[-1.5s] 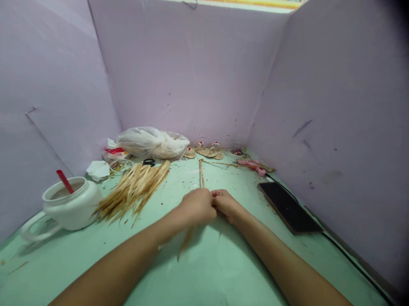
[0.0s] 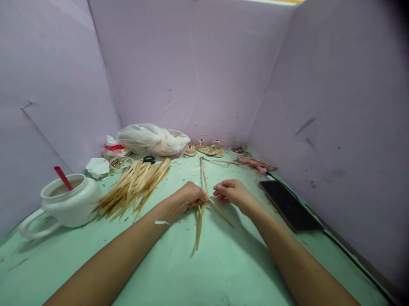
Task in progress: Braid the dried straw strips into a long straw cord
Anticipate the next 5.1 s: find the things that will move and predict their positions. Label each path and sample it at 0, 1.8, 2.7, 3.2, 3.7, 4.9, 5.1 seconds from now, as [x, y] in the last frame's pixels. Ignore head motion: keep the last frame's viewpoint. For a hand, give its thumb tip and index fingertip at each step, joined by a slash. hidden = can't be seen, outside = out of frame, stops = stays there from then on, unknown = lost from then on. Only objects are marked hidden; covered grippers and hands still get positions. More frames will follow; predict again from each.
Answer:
right hand: [213, 190]/[213, 193] [213, 206]/[212, 209] [206, 203]/[206, 199] [209, 203]/[211, 203] [211, 204]/[212, 202] [211, 212]/[212, 217] [211, 195]/[212, 198]

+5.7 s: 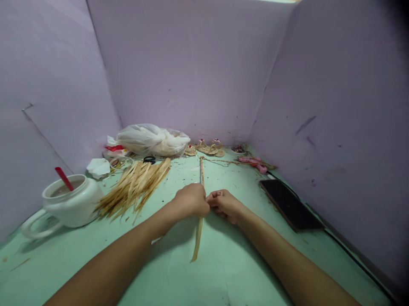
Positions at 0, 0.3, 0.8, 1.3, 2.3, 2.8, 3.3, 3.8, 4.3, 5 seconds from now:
braided straw cord: [203, 179] [203, 183] [204, 188] [205, 188] [201, 189] [200, 187] [199, 186] [203, 185] stops
dried straw strip: hidden hidden hidden hidden hidden hidden [162, 173] [247, 218] [256, 240] [253, 249]
right hand: [208, 206]/[209, 205] [210, 205]/[209, 202] [207, 207]/[206, 208] [209, 213]/[206, 219] [166, 171]/[167, 172] [164, 163]/[166, 165] [166, 146]/[162, 147] [218, 185]/[215, 183] [220, 210]/[210, 204] [212, 201]/[209, 211]

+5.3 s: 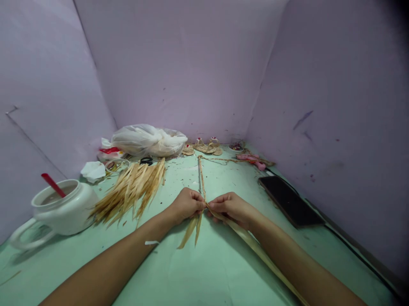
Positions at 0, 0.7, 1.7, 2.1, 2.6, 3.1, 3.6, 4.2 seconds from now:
dried straw strip: [256, 249] [239, 254] [238, 259] [237, 259] [234, 263] [233, 252] [247, 251] [217, 260]
right hand: [209, 207]/[210, 215] [207, 208]/[207, 209] [207, 208]/[208, 211] [206, 207]/[207, 210] [208, 209]/[207, 210] [206, 206]/[208, 208] [209, 207]/[207, 210] [205, 204]/[207, 206]

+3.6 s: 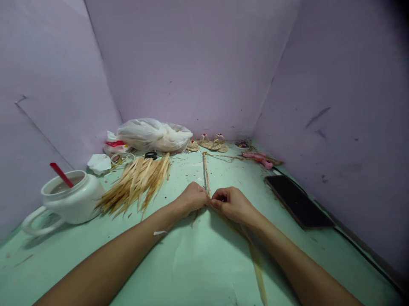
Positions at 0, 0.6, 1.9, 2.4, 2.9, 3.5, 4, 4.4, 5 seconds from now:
dried straw strip: [252, 249] [221, 256] [207, 275] [201, 258] [173, 259] [171, 250] [176, 255] [184, 256] [212, 255]
right hand: [214, 203]/[212, 207] [210, 201]/[212, 202] [213, 203]/[214, 202] [210, 203]/[210, 200] [215, 207]/[217, 212] [220, 197]/[219, 196] [212, 205]/[215, 207] [213, 208]/[213, 207] [210, 203]/[213, 204]

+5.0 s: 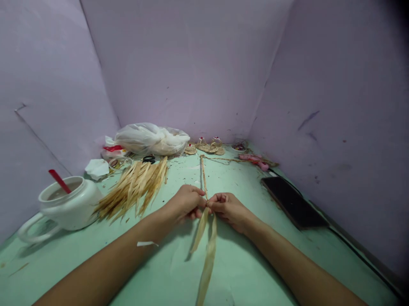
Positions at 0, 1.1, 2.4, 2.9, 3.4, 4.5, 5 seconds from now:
dried straw strip: [210, 258] [242, 253] [225, 236] hidden hidden [235, 252] [236, 255]
dried straw strip: hidden hidden hidden [157, 178] [210, 142] [253, 229] [256, 236]
left hand: [206, 203]/[208, 200] [208, 212]/[208, 212] [207, 215]/[207, 211] unknown
right hand: [207, 206]/[211, 207] [218, 211]/[217, 215] [180, 172]/[180, 173] [162, 182]/[158, 184] [209, 147]/[213, 147] [219, 205]/[212, 207] [214, 210]/[209, 215]

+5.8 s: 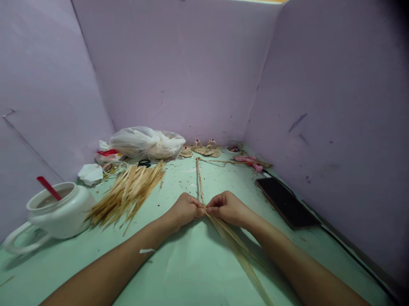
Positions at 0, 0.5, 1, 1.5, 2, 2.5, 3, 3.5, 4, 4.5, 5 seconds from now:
dried straw strip: [242, 255] [242, 262] [234, 258] [249, 259] [240, 262] [241, 261] [244, 260] [243, 260] [256, 268] [241, 265] [227, 262]
dried straw strip: [244, 263] [226, 259] [190, 259] [186, 257] [135, 299] [179, 246] [159, 267] [166, 273] [164, 274] [156, 277] hidden
left hand: [205, 214]/[202, 217] [202, 215]/[201, 219] [207, 209]/[205, 218] [203, 212]/[202, 221] [203, 216]/[203, 219] [212, 237]/[215, 235] [207, 215]/[209, 220] [206, 223]/[208, 226] [206, 216]/[205, 225] stops
right hand: [209, 212]/[206, 215] [209, 215]/[209, 219] [205, 210]/[206, 206] [207, 211]/[210, 214] [206, 214]/[208, 211] [205, 218]/[205, 212] [205, 217]/[205, 211] [208, 221]/[208, 219] [209, 218]/[209, 223] [210, 224]/[211, 233] [210, 215]/[216, 226]

